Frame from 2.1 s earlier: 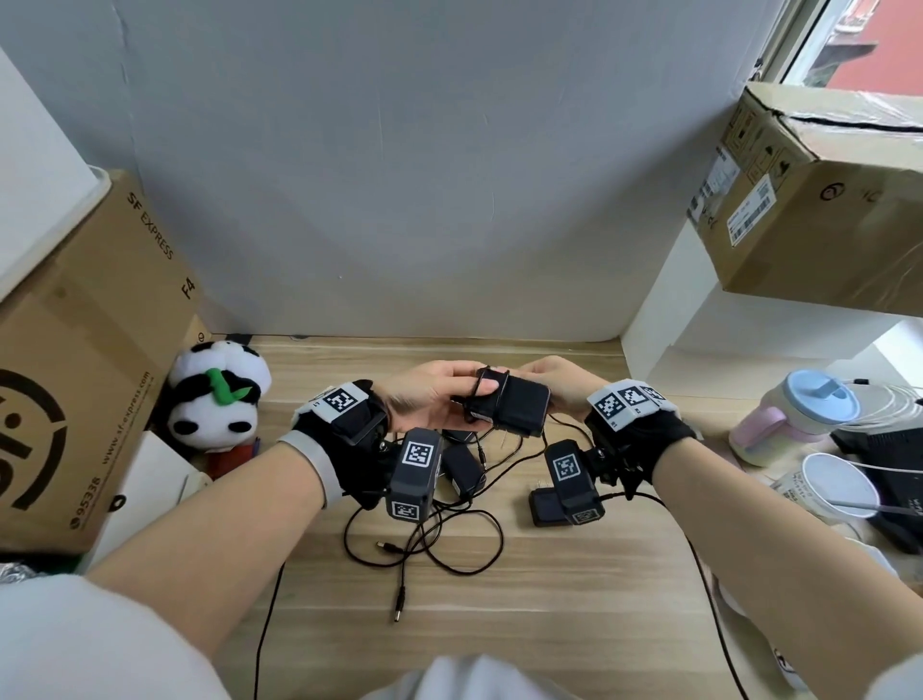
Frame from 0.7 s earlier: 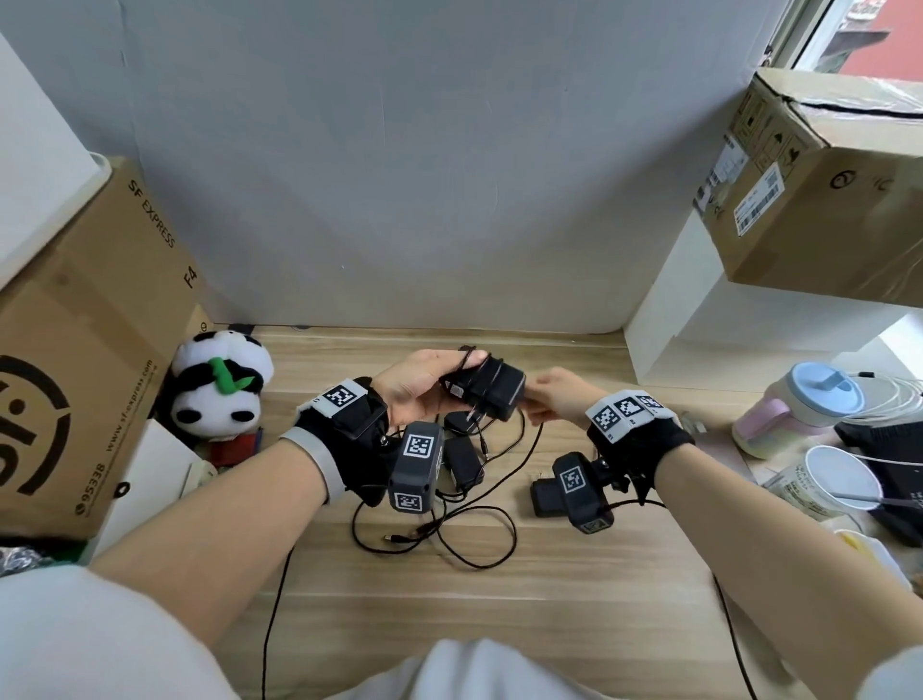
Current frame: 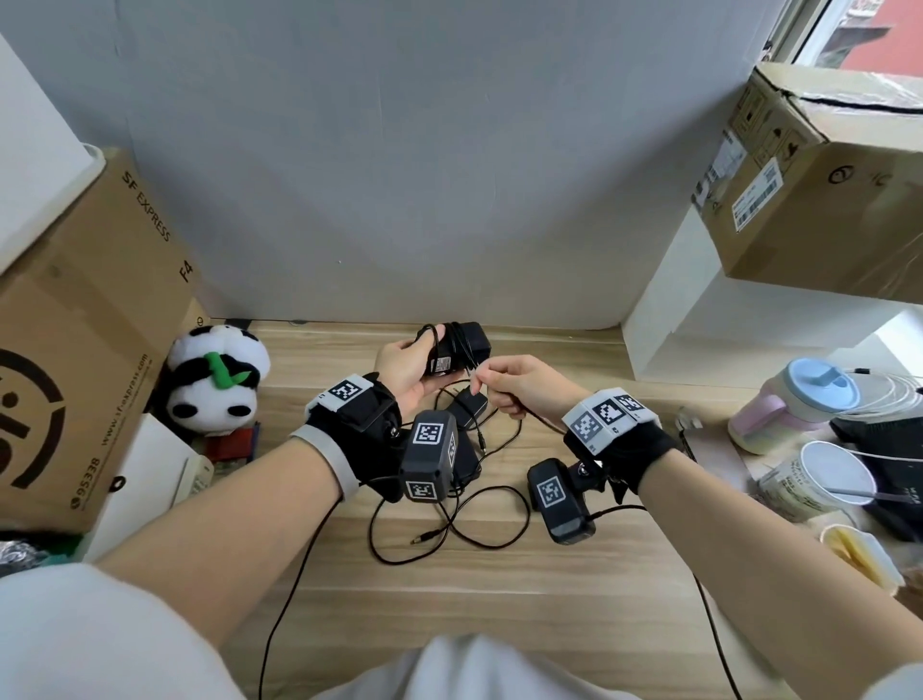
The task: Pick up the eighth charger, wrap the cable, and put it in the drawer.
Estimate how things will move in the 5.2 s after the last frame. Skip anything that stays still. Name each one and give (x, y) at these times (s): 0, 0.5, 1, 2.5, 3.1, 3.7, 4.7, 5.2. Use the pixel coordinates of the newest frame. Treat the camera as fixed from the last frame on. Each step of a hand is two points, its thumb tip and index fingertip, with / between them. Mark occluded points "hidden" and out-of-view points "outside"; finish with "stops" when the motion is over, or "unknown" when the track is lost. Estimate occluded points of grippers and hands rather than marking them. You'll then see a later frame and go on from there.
black wall charger with cable: (459, 348) (470, 348) (477, 393) (464, 365) (460, 364) (489, 382) (497, 407) (474, 372)
left hand: (444, 330)/(446, 342) (459, 327)/(466, 344) (473, 364)/(472, 375) (456, 357)/(463, 361) (460, 356)/(461, 356) (504, 371)/(489, 360) (483, 374)/(498, 393) (459, 363)/(462, 374)
right hand: (480, 370)/(477, 393) (481, 391)/(491, 426) (503, 342)/(499, 365) (509, 337)/(499, 343) (508, 352)/(513, 357) (507, 337)/(500, 345) (500, 342)/(499, 350) (512, 329)/(501, 345)

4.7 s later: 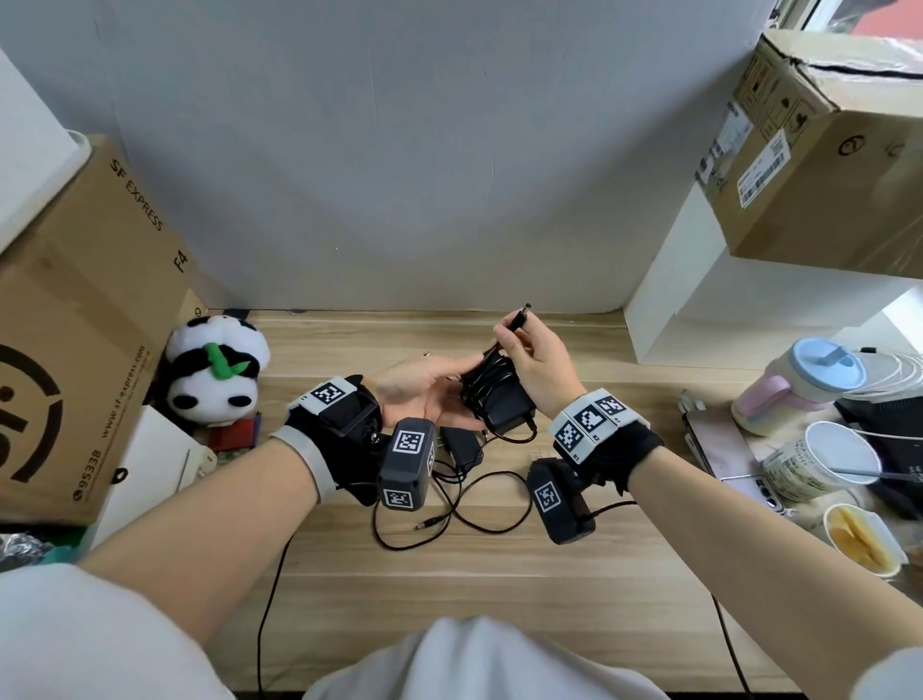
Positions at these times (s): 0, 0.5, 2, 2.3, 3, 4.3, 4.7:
black wall charger with cable: (498, 393) (473, 358) (479, 359) (475, 359) (478, 361) (495, 386) (503, 410)
left hand: (483, 359)/(498, 378) (459, 349)/(461, 360) (466, 359)/(473, 364) (465, 363)/(470, 363) (475, 374)/(476, 372) (483, 388)/(474, 384) (493, 391)/(484, 396)
right hand: (499, 327)/(498, 335) (511, 313)/(500, 330) (504, 354)/(502, 355) (501, 363)/(496, 359) (503, 350)/(500, 341) (532, 334)/(532, 338) (550, 375)/(548, 387)

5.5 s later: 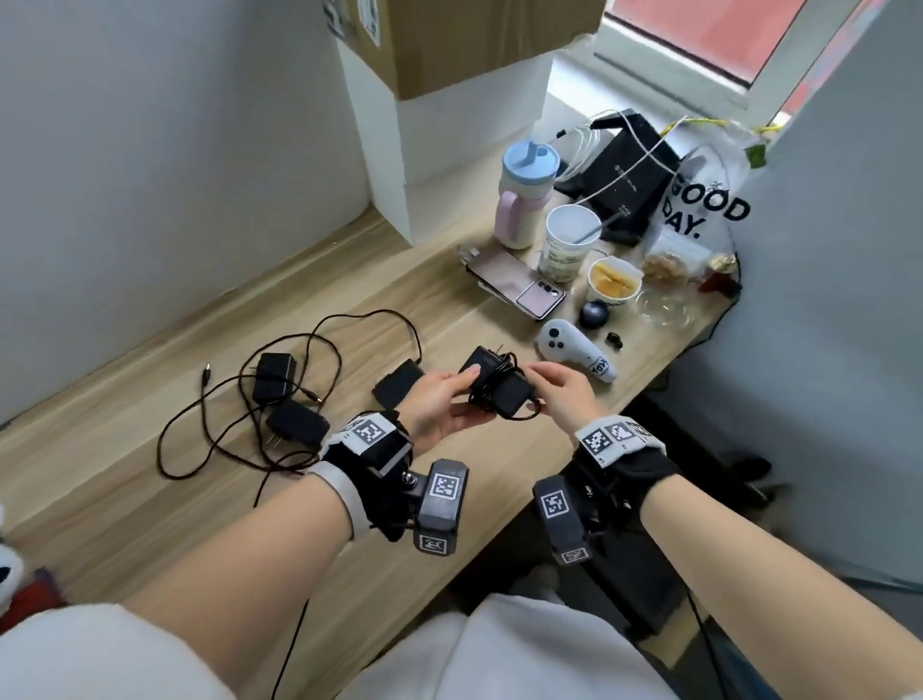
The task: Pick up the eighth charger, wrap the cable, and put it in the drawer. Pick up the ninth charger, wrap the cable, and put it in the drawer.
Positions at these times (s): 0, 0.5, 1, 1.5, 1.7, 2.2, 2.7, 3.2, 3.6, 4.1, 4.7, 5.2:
black wall charger with cable: (499, 382) (667, 416) (706, 503) (662, 540) (646, 548) (643, 547) (689, 553) hidden hidden hidden hidden hidden
black wall charger with cable: (398, 385) (398, 385) (398, 385) (398, 385) (398, 385) (398, 385) (398, 385) (398, 385) (398, 385) (395, 389) (392, 381) (297, 352)
left hand: (480, 370)/(486, 382) (653, 409)/(649, 406) (685, 491)/(680, 502) (646, 523)/(641, 524) (637, 521)/(632, 537) (640, 520)/(625, 536) (694, 490)/(686, 509) (597, 396)/(591, 402) (381, 413)/(389, 415) (299, 445)/(313, 449) (310, 435)/(321, 437) (289, 340)/(303, 347)
right hand: (523, 368)/(513, 370) (670, 418)/(655, 408) (707, 507)/(690, 500) (659, 549)/(653, 539) (645, 558)/(643, 549) (653, 554)/(652, 545) (722, 518)/(696, 509) (631, 402)/(626, 404) (439, 395)/(431, 402) (410, 383)/(395, 376) (389, 399)/(398, 372) (310, 385)/(314, 362)

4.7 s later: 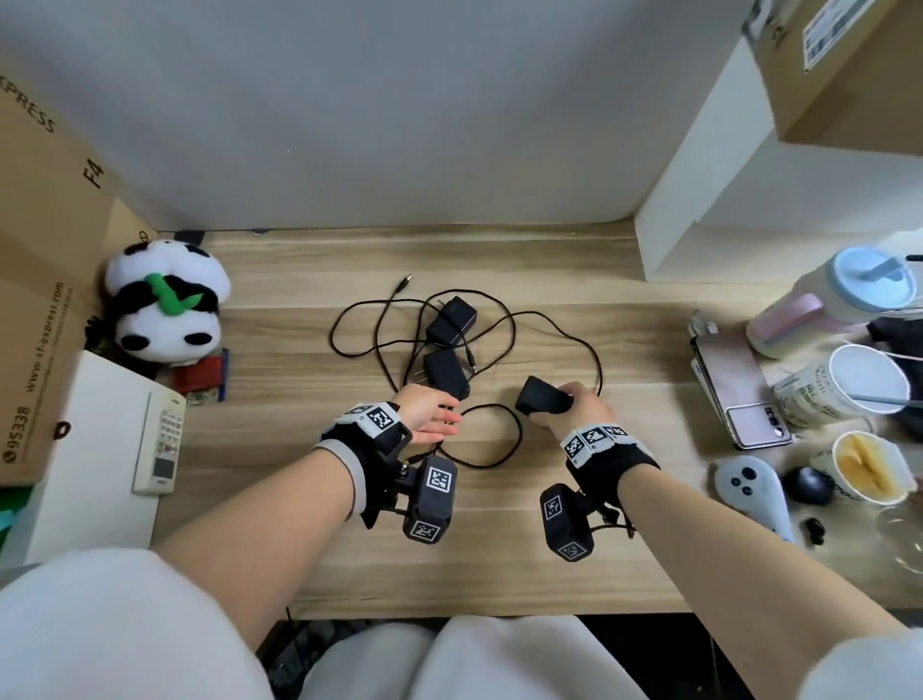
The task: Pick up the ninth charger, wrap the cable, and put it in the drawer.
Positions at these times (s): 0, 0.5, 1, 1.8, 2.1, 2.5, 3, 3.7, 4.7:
black wall charger with cable: (544, 397) (491, 323) (407, 243) (446, 256) (443, 232) (479, 258) (462, 293) (466, 271) (449, 277)
left hand: (454, 401)/(459, 407) (500, 315)/(505, 327) (409, 220)/(421, 251) (441, 256)/(460, 265) (432, 241)/(435, 245) (469, 258)/(475, 267) (468, 290)/(453, 300) (448, 258)/(467, 276) (431, 261)/(439, 272)
right hand: (535, 417)/(557, 396) (489, 366)/(501, 344) (603, 303)/(590, 309) (440, 349)/(432, 329) (474, 318)/(488, 345) (505, 294)/(522, 312) (481, 259)/(481, 282) (469, 317)/(475, 348) (468, 287)/(455, 311)

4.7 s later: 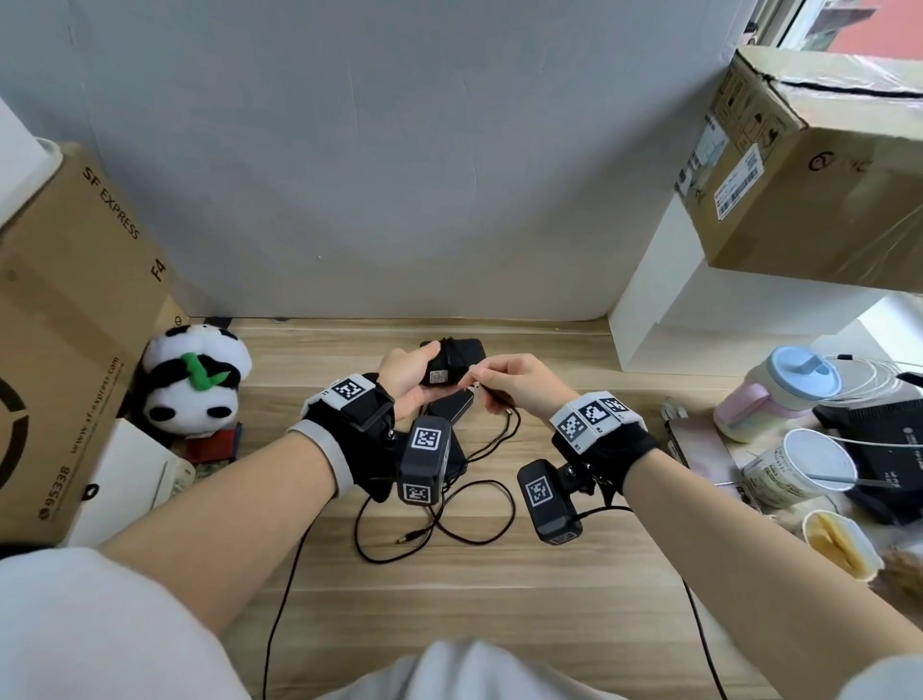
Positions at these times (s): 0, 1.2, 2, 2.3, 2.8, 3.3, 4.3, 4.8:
black wall charger with cable: (454, 361) (460, 363) (453, 339) (466, 365) (444, 357) (441, 346) (444, 362) (451, 362)
left hand: (441, 347)/(446, 356) (456, 344)/(447, 351) (436, 323)/(446, 333) (470, 328)/(470, 345) (444, 329)/(437, 333) (430, 319)/(433, 340) (438, 344)/(436, 363) (433, 349)/(454, 353)
right hand: (473, 369)/(462, 388) (485, 343)/(480, 359) (466, 380)/(458, 410) (473, 385)/(481, 402) (483, 321)/(477, 343) (442, 390)/(434, 417) (457, 355)/(451, 380) (468, 398)/(473, 413)

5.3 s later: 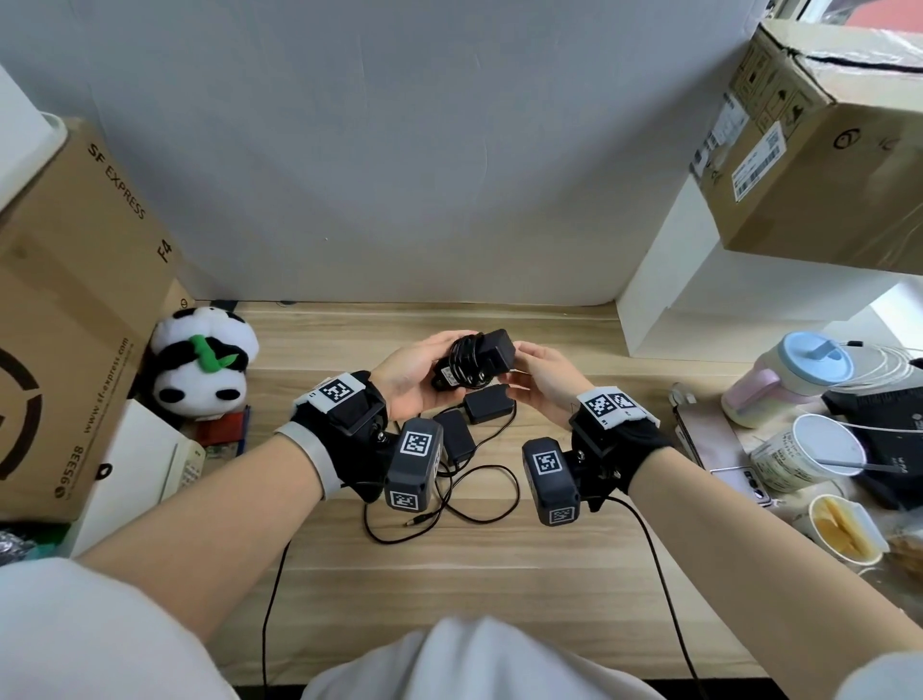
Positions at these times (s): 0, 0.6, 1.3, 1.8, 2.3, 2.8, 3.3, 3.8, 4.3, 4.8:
black wall charger with cable: (475, 359) (464, 378) (460, 353) (453, 354) (448, 356) (455, 376) (457, 365) (446, 363) (455, 367) (459, 380)
left hand: (458, 343)/(481, 337) (478, 327)/(493, 380) (457, 327)/(475, 337) (455, 351)/(474, 348) (454, 354)/(463, 352) (463, 391)/(470, 350) (464, 378)/(469, 352) (444, 362)/(459, 359) (458, 369)/(472, 367) (466, 384)/(480, 367)
right hand: (506, 353)/(495, 353) (491, 328)/(490, 351) (508, 338)/(483, 332) (487, 345)/(491, 354) (483, 353)/(476, 348) (476, 361)/(481, 379) (483, 342)/(473, 365) (490, 350)/(495, 351) (476, 360)/(480, 366) (481, 366)/(473, 360)

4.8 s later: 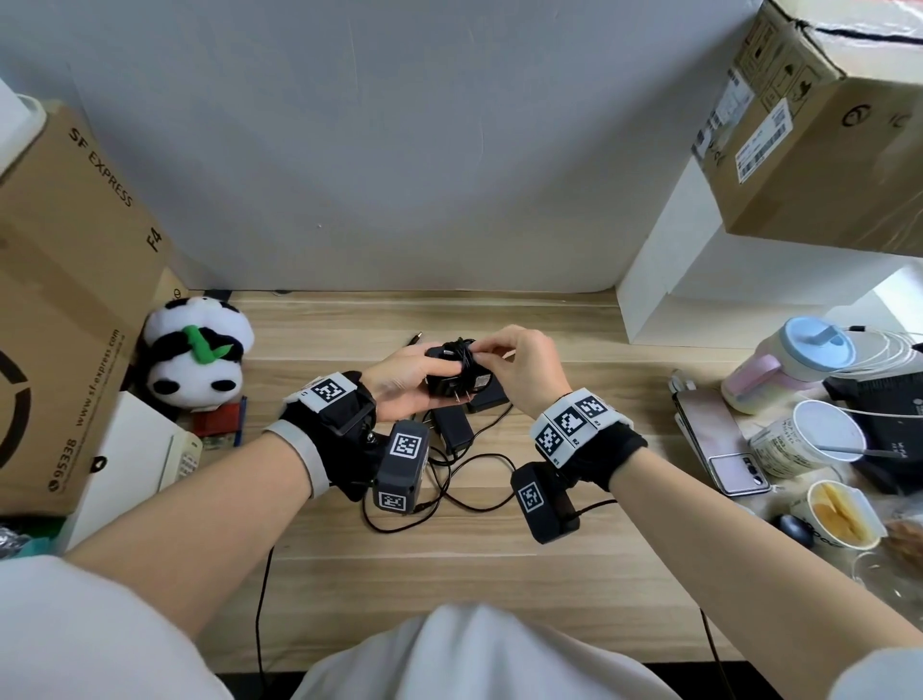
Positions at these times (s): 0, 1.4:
black wall charger with cable: (456, 369) (478, 379)

